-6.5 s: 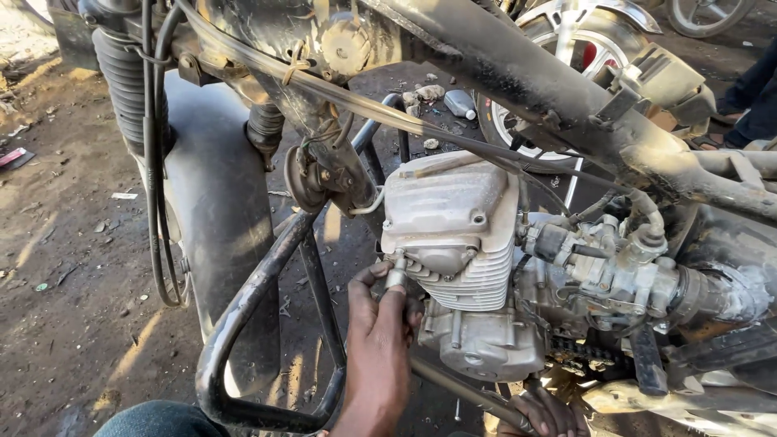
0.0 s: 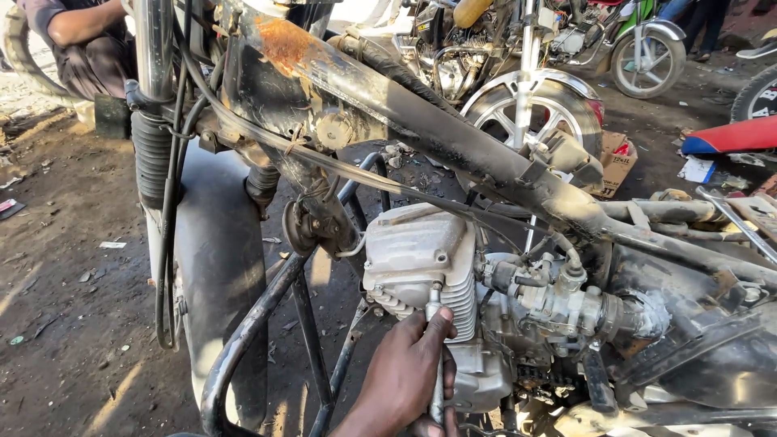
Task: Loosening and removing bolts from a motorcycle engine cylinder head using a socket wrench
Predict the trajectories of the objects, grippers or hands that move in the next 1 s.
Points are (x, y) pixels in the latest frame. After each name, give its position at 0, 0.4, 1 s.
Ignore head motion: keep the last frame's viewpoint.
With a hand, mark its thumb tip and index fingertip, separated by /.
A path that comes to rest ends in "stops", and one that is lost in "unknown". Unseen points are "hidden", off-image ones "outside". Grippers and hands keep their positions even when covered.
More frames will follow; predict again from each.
long metal socket wrench handle: (437, 382) (433, 369) (412, 389)
small steel socket: (433, 308) (438, 295) (429, 280)
left hand: (446, 310)/(454, 344) (428, 309)/(422, 319) (252, 331)/(244, 302)

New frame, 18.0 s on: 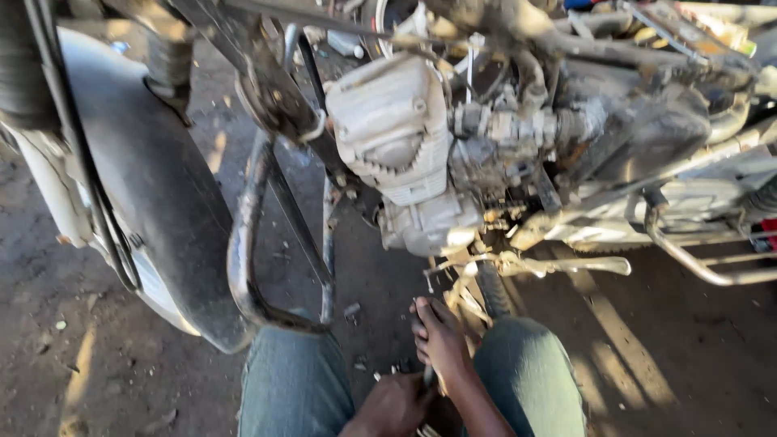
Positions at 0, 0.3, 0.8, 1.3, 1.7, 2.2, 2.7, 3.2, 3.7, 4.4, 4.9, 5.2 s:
long metal socket wrench handle: (427, 374) (415, 391) (403, 377) (405, 368) (409, 359) (436, 344) (408, 406) (382, 367) (388, 350) (381, 343) hidden hidden
small steel socket: hidden hidden hidden hidden hidden hidden hidden (391, 297) (396, 290) (391, 314) hidden hidden
left hand: (432, 395)/(427, 393) (426, 390)/(405, 404) (408, 391)/(396, 396) (405, 391)/(393, 392) (406, 385)/(398, 388) (442, 346)/(439, 348) (412, 339)/(423, 359) (365, 320)/(386, 351) (372, 322)/(399, 348) (379, 333)/(377, 344) (405, 326)/(399, 326) (417, 315)/(418, 312)
right hand: (424, 302)/(413, 313) (413, 311)/(403, 312) (403, 324)/(399, 318) (416, 324)/(406, 326) (429, 324)/(418, 331) (437, 264)/(435, 287) (409, 273)/(404, 289) (392, 287)/(388, 281) (403, 278)/(388, 282) (391, 311)/(392, 309) (420, 346)/(424, 349) (407, 369)/(410, 370)

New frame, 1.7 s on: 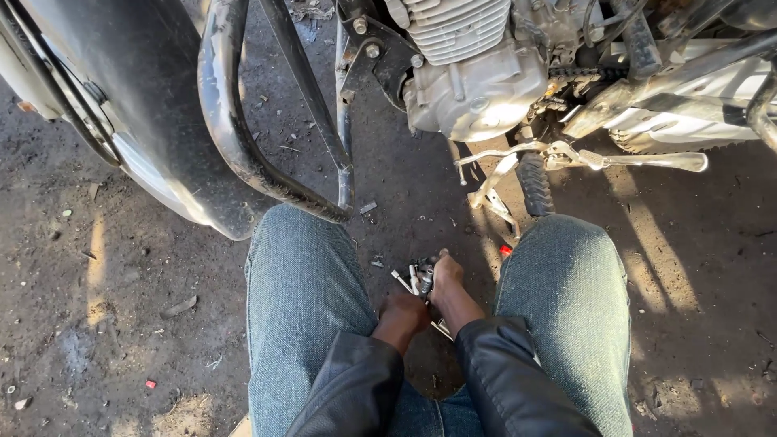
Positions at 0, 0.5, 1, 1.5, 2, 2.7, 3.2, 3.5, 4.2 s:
long metal socket wrench handle: (424, 285) (458, 263) (422, 328) (396, 284) (404, 267) (394, 269) hidden hidden hidden
small steel socket: hidden hidden hidden (407, 218) (415, 202) (407, 237) hidden hidden hidden
thin silver wrench: hidden hidden hidden hidden hidden hidden (386, 294) (397, 285) (472, 239)
left hand: (420, 310)/(410, 313) (464, 267)/(460, 270) (430, 261)/(441, 283) (379, 233)/(401, 267) (387, 236)/(415, 266) (393, 257)/(390, 270) (422, 246)/(415, 248) (438, 232)/(439, 230) (428, 186)/(430, 187)
right hand: (447, 251)/(434, 258) (465, 173)/(461, 199) (429, 191)/(423, 209) (409, 207)/(405, 201) (424, 188)/(406, 193) (407, 233)/(407, 233) (434, 276)/(438, 280) (419, 298)/(422, 301) (466, 173)/(447, 175)

